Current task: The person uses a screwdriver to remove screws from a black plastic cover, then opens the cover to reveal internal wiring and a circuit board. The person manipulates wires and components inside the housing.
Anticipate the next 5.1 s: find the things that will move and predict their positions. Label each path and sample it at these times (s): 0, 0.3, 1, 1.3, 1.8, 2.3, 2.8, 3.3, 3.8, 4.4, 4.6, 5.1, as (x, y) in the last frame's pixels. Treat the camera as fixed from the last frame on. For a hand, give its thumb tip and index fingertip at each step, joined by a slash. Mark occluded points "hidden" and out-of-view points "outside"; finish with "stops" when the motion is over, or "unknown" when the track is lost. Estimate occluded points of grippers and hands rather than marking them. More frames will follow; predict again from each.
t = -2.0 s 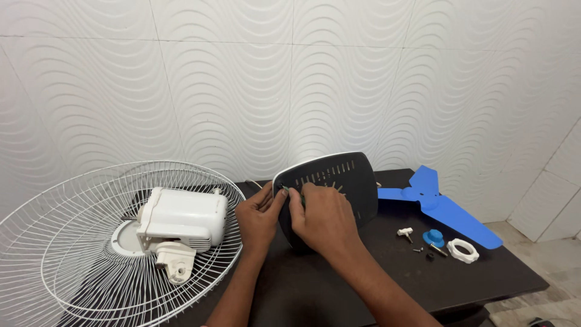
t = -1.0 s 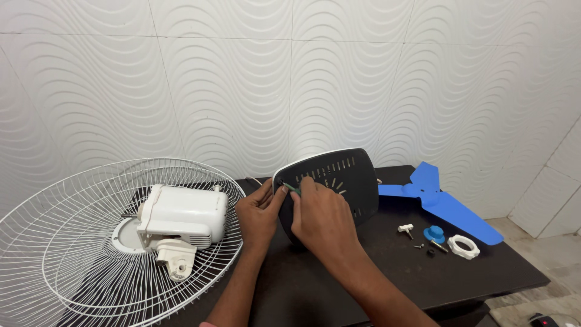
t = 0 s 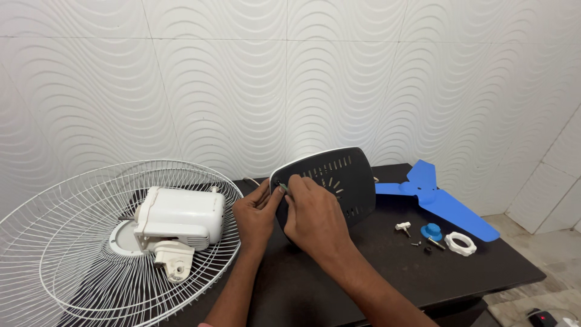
green screwdriver: (285, 189) (292, 191) (285, 188) (289, 190) (288, 186) (294, 189) (305, 173) (315, 181) (315, 194) (308, 195) (309, 194) (314, 189)
black vented plastic cover: (324, 193) (325, 193) (324, 192) (324, 194) (324, 193) (323, 194) (322, 197) (323, 199) (323, 198) (322, 196) (325, 198) (347, 192)
white fan base housing: (309, 154) (308, 154) (308, 154) (308, 156) (309, 155) (308, 155) (308, 155) (320, 156) (317, 155) (313, 153) (318, 155) (345, 155)
left hand: (281, 189)/(273, 175) (280, 189)/(273, 175) (280, 189)/(273, 175) (280, 190)/(273, 175) (282, 189)/(275, 175) (283, 188)/(277, 175) (281, 188)/(275, 175) (283, 187)/(276, 166) (277, 179)/(269, 172) (273, 169)/(261, 182) (278, 170)/(264, 182) (266, 190)/(268, 187)
right hand: (288, 196)/(295, 195) (285, 192)/(306, 195) (286, 202)/(285, 193) (282, 193)/(296, 186) (290, 191)/(297, 194) (289, 190)/(293, 183) (302, 167)/(302, 174) (321, 177)/(314, 179) (323, 195)/(318, 196) stops

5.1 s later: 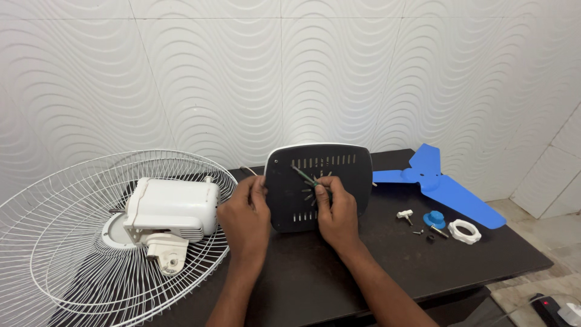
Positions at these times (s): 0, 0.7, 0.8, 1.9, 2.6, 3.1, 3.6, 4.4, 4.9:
green screwdriver: (310, 179) (414, 205) (416, 210) (383, 207) (308, 184) (300, 177) (297, 184) (301, 185) (291, 178)
black vented plastic cover: (318, 186) (318, 186) (318, 186) (318, 186) (301, 187) stops
white fan base housing: (314, 144) (314, 144) (314, 144) (314, 144) (295, 145) stops
left hand: (259, 181)/(261, 177) (397, 232)/(395, 221) (401, 233)/(400, 219) (297, 175)/(276, 157) (281, 172)/(277, 154) (283, 172)/(278, 154) (284, 174)/(278, 155) (283, 174)/(276, 153) (282, 174)/(281, 162)
right hand: (318, 185)/(317, 186) (420, 205)/(414, 211) (421, 210)/(416, 216) (379, 207)/(372, 202) (305, 180)/(299, 175) (305, 169)/(309, 193) (291, 188)/(291, 174) (300, 190)/(305, 180) (297, 177)/(306, 198)

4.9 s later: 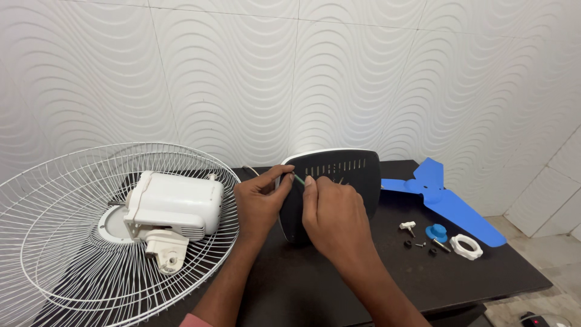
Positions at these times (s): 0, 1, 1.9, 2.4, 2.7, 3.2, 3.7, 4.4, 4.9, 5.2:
green screwdriver: (301, 181) (299, 180) (300, 181) (306, 192) (306, 184) (312, 182) (316, 183) (312, 182) (316, 180) (310, 179)
white fan base housing: (320, 149) (319, 148) (318, 147) (312, 149) (310, 151) (299, 160) (290, 168) stops
small silver screw: (291, 172) (289, 172) (289, 173) (290, 173) (293, 173) (301, 174) stops
left hand: (290, 176)/(290, 164) (289, 176)/(288, 161) (289, 177)/(288, 161) (290, 180)/(278, 155) (293, 181)/(283, 159) (301, 180)/(295, 165) (303, 182)/(293, 171) stops
right hand: (308, 181)/(314, 203) (304, 183)/(316, 201) (304, 188)/(311, 198) (305, 198)/(301, 187) (314, 180)/(313, 192) (320, 191)/(317, 181) (325, 175)/(337, 203) (319, 192)/(316, 178) (324, 177)/(323, 197) (331, 196)/(317, 176)

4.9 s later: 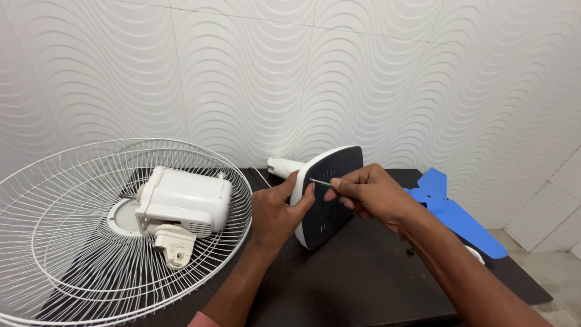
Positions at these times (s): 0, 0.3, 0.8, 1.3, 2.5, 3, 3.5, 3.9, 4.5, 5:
green screwdriver: (326, 184) (320, 183) (329, 189) (320, 183) (315, 183) (336, 175) (326, 171) (326, 167) (316, 186) (410, 227)
small silver screw: (310, 179) (310, 179) (309, 178) (308, 179) (306, 180) (307, 180) (305, 181) (303, 182) (301, 183) (393, 232)
left hand: (312, 186)/(302, 173) (313, 186)/(301, 173) (311, 186)/(300, 174) (308, 185)/(297, 172) (308, 186)/(296, 172) (308, 188)/(295, 171) (306, 193)/(299, 170) (307, 193)/(299, 171) (301, 189)/(293, 170) (300, 184)/(287, 155)
right hand: (335, 182)/(332, 201) (341, 200)/(328, 180) (335, 183)/(332, 205) (327, 189)/(329, 188) (322, 187)/(324, 194) (312, 183)/(319, 189) (311, 179)/(310, 189) (310, 178)/(310, 187) (313, 195)/(319, 182) (400, 235)/(402, 235)

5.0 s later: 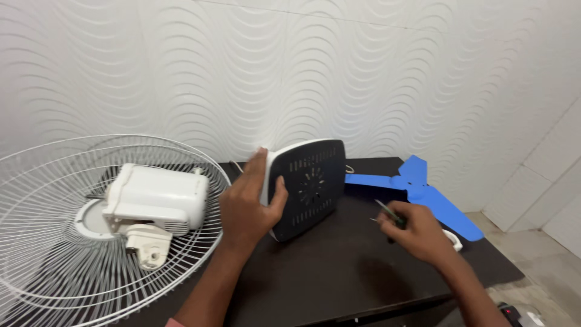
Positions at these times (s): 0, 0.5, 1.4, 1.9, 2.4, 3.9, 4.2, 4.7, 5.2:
green screwdriver: (391, 214) (421, 238) (446, 246) (367, 180) (346, 186) hidden (328, 197) (314, 191) (311, 189)
black vented plastic cover: (309, 187) (299, 186) (299, 186) (301, 188) (288, 193) (291, 198) stops
white fan base housing: (270, 163) (253, 167) (253, 167) (278, 149) (282, 146) (291, 152) (293, 151) stops
small silver screw: (373, 220) (409, 236) hidden hidden (413, 245) stops
left hand: (278, 177)/(263, 148) (382, 247)/(378, 238) (412, 241)/(417, 233) (282, 184)/(267, 150) (253, 179)/(243, 152) (270, 182)/(246, 157) stops
right hand: (381, 222)/(384, 222) (409, 245)/(412, 243) (425, 242)/(424, 239) (361, 172)/(356, 164) (342, 179)/(338, 168) (340, 181)/(353, 176) (328, 199)/(336, 190) (319, 194)/(326, 198) (315, 188)/(321, 201)

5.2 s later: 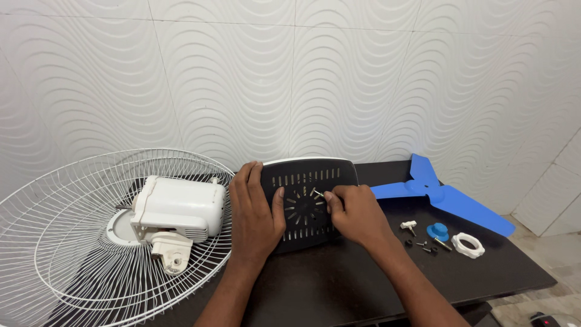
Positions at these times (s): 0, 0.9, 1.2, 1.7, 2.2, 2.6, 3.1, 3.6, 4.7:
green screwdriver: (322, 194) (359, 191) (360, 191) (362, 193) (172, 266) (159, 265) (170, 240) (372, 178) (369, 179)
black vented plastic cover: (304, 205) (309, 206) (315, 215) (278, 194) (91, 243) (103, 236) (80, 255) (61, 257) (61, 257)
white fan base housing: (303, 158) (288, 194) (288, 194) (288, 194) (288, 194) (288, 194) (288, 194) (294, 195) (312, 187)
left hand: (280, 189)/(259, 164) (274, 190)/(262, 168) (276, 198)/(267, 181) (209, 162)/(197, 150) outside (46, 215)/(64, 183) (36, 205)/(37, 191) (265, 192)/(260, 174) (271, 206)/(268, 166)
right hand: (326, 193)/(332, 206) (345, 185)/(353, 185) (378, 188)/(372, 196) (343, 188)/(346, 194) (180, 258)/(167, 249) (156, 281)/(158, 265) (172, 252)/(162, 244) (363, 172)/(362, 164) (360, 175)/(365, 163)

